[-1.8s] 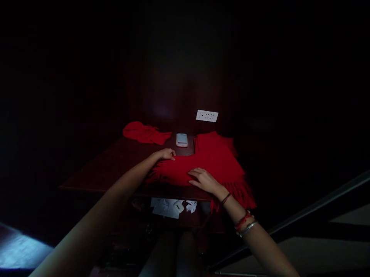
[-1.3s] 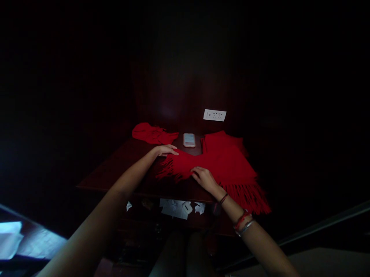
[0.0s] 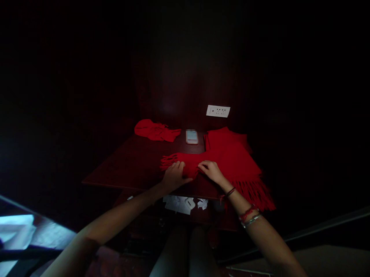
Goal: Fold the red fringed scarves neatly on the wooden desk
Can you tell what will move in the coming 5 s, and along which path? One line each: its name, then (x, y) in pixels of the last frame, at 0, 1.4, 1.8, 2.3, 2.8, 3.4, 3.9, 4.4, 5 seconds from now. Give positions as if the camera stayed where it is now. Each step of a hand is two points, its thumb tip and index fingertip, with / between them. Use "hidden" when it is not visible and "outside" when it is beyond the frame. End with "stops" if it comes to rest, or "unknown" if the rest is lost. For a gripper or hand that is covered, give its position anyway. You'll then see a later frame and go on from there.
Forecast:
right hand: (199, 165)/(197, 167) (229, 161)/(230, 153) (228, 151)/(228, 150) (230, 148)/(234, 147) (237, 144)/(235, 141) (236, 166)/(235, 167) (243, 162)/(242, 159) (242, 158)/(242, 159) (247, 155)/(249, 154)

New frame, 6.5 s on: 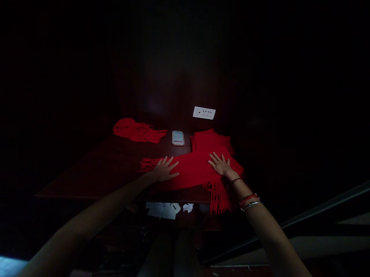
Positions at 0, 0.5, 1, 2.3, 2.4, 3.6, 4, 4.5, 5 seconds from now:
left hand: (178, 174)/(177, 162) (172, 190)/(174, 182) (171, 182)/(171, 184) (174, 185)/(179, 184) (172, 184)/(179, 184) (169, 185)/(176, 185) (170, 183)/(176, 183) (165, 186)/(176, 186) (167, 175)/(176, 177)
right hand: (208, 161)/(209, 154) (194, 185)/(190, 182) (197, 182)/(196, 181) (205, 181)/(202, 179) (206, 180)/(203, 178) (217, 176)/(213, 173) (223, 171)/(222, 172) (229, 173)/(226, 172) (231, 173)/(227, 170)

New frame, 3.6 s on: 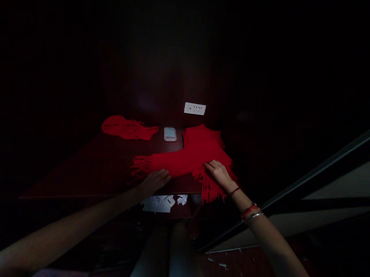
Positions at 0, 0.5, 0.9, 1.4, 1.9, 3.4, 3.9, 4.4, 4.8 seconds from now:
left hand: (162, 179)/(169, 178) (163, 177)/(169, 177) (158, 180)/(168, 179) (159, 169)/(169, 171) (155, 181)/(167, 175) (183, 167)/(188, 163) (176, 167)/(180, 161) (176, 168)/(181, 169) (178, 167)/(183, 167)
right hand: (208, 168)/(204, 166) (213, 163)/(212, 164) (218, 165)/(216, 164) (220, 164)/(217, 162) (221, 167)/(218, 164) (212, 164)/(207, 159) (201, 165)/(199, 156) (200, 169)/(195, 164) (199, 170)/(191, 166)

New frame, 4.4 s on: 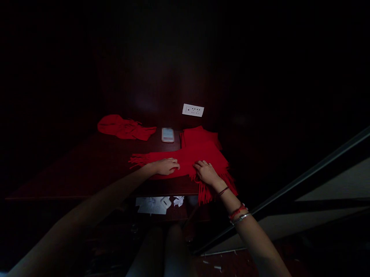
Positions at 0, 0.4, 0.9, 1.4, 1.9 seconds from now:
left hand: (173, 169)/(178, 170) (175, 168)/(180, 169) (165, 167)/(169, 160) (157, 165)/(164, 159) (152, 167)/(159, 164)
right hand: (197, 170)/(192, 165) (196, 171)/(188, 168) (182, 178)/(178, 168) (175, 178)/(169, 176) (175, 163)/(171, 160)

